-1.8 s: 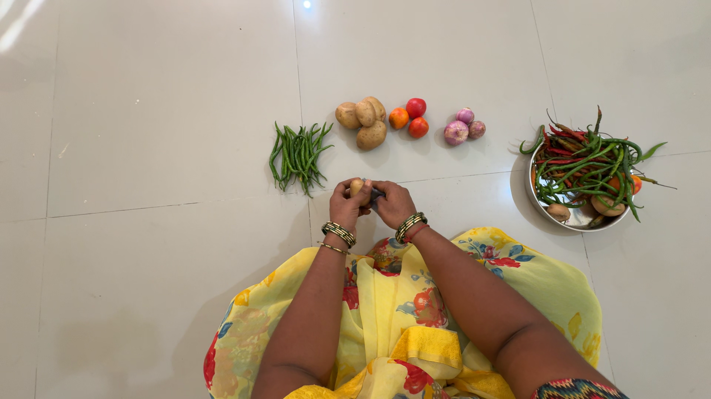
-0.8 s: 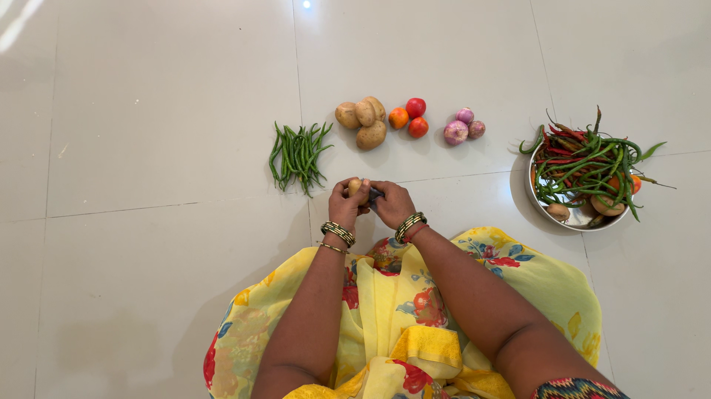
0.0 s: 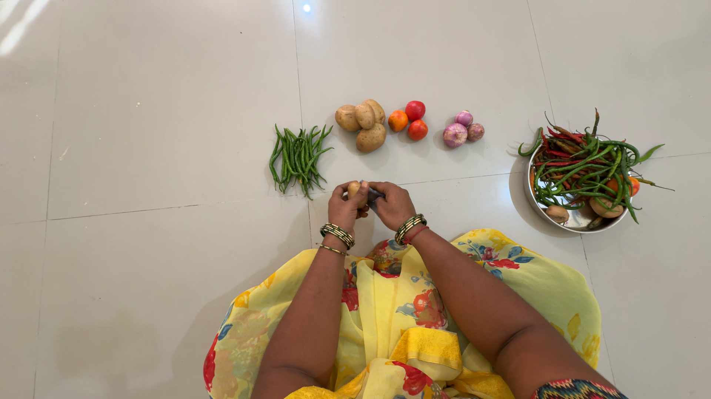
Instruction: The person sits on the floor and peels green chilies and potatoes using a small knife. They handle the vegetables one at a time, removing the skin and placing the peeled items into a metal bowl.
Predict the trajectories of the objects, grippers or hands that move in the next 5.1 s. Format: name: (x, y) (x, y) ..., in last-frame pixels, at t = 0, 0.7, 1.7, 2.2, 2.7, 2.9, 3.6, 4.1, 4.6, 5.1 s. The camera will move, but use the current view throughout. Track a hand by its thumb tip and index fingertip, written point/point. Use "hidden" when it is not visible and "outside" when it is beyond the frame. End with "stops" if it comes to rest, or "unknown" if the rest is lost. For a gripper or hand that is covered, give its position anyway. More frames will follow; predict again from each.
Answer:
small brown potato: (354, 190) (362, 193) (358, 192) (355, 193) (359, 193) (365, 194) (356, 192) (336, 185) (342, 189) (321, 194)
small grey cloth: (373, 197) (375, 197) (373, 197) (373, 196) (373, 190) (378, 200) (373, 190) (381, 181) (396, 176) (511, 137)
left hand: (365, 183)/(358, 185) (359, 182)/(360, 181) (355, 181)/(355, 182) (359, 183)/(355, 186) (357, 184)/(356, 185) (358, 183)/(361, 181) (355, 184)/(354, 186) (325, 177)/(335, 179) (335, 181)/(340, 186) (308, 186)/(321, 186)
right hand: (379, 196)/(368, 183) (382, 200)/(370, 187) (381, 200)/(368, 186) (381, 198)/(369, 184) (382, 195)/(370, 180) (384, 200)/(372, 184) (384, 196)/(371, 179) (386, 186)/(382, 169) (399, 179)/(398, 163) (513, 141)/(517, 117)

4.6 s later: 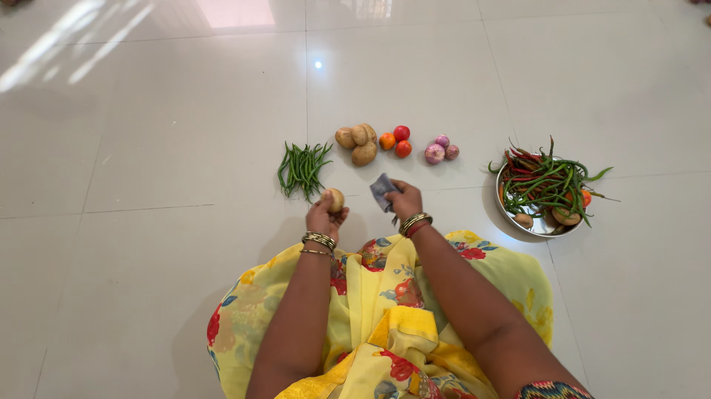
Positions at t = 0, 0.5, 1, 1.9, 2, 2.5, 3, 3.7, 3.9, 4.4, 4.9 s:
small brown potato: (333, 199) (314, 201) (370, 240) hidden hidden hidden (365, 226) (344, 209) (366, 206) (386, 207) (391, 208)
small grey cloth: (383, 192) (483, 161) (619, 263) (616, 278) (610, 279) (612, 277) (598, 279) (450, 176) (402, 214) (405, 211) (406, 206)
left hand: (328, 191)/(332, 197) (303, 192)/(315, 194) (379, 242)/(363, 241) (354, 237)/(331, 238) (348, 239)/(322, 241) (377, 260)/(358, 260) (376, 224)/(356, 224) (340, 202)/(339, 204) (364, 200)/(362, 203) (386, 200)/(380, 201) (388, 203)/(384, 203)
right hand: (386, 194)/(386, 180) (485, 164)/(489, 145) (620, 265)/(628, 252) (619, 286)/(623, 271) (614, 288)/(617, 271) (614, 288)/(620, 270) (600, 287)/(603, 270) (448, 178)/(452, 168) (406, 213)/(404, 205) (404, 210)/(398, 203) (396, 219)/(397, 200)

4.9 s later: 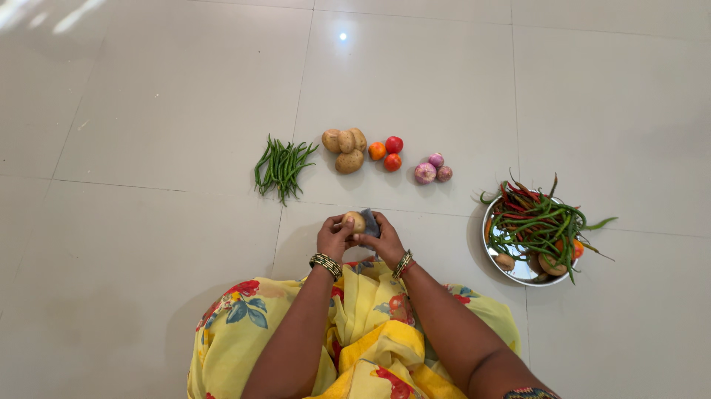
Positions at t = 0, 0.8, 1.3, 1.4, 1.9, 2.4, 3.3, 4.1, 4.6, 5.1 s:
small brown potato: (354, 223) (411, 227) (413, 228) (412, 227) (357, 241) stops
small grey cloth: (370, 224) hidden hidden hidden (363, 233) (374, 237) (378, 246) (375, 244) stops
left hand: (351, 219)/(348, 216) (403, 282)/(386, 273) (408, 301)/(392, 289) (400, 293)/(385, 282) (364, 240)/(360, 235) (360, 238)/(356, 235) (362, 239)/(355, 233) (365, 238)/(354, 228) (361, 237)/(354, 231) (359, 235)/(356, 230)
right hand: (357, 236)/(362, 216) (408, 238)/(419, 214) (413, 240)/(421, 216) (412, 239)/(421, 214) (362, 256)/(363, 226) (371, 245)/(369, 233) (378, 247)/(374, 236) (376, 245)/(369, 234) (375, 242)/(368, 232) (372, 247)/(364, 237)

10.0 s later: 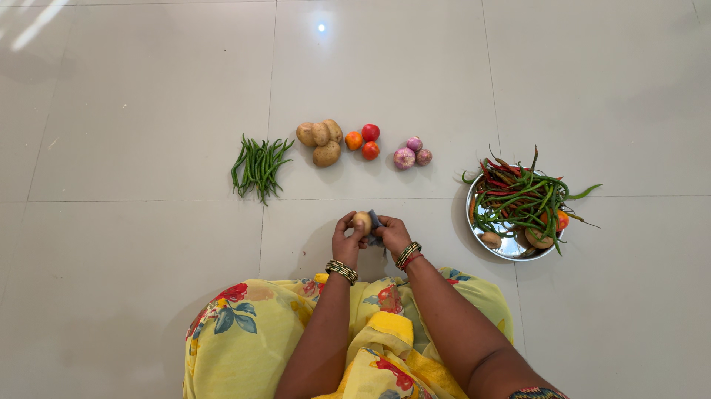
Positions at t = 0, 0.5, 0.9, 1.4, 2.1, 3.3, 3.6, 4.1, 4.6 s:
small brown potato: (362, 224) (358, 225) (359, 226) (354, 226) (357, 224) (356, 226) (357, 227) (355, 226) (330, 206)
left hand: (363, 223)/(355, 213) (363, 222)/(357, 213) (358, 221)/(354, 213) (362, 223)/(352, 215) (361, 224)/(353, 214) (356, 222)/(351, 214) (358, 223)/(350, 215) (363, 226)/(351, 217) (340, 204)/(323, 198)

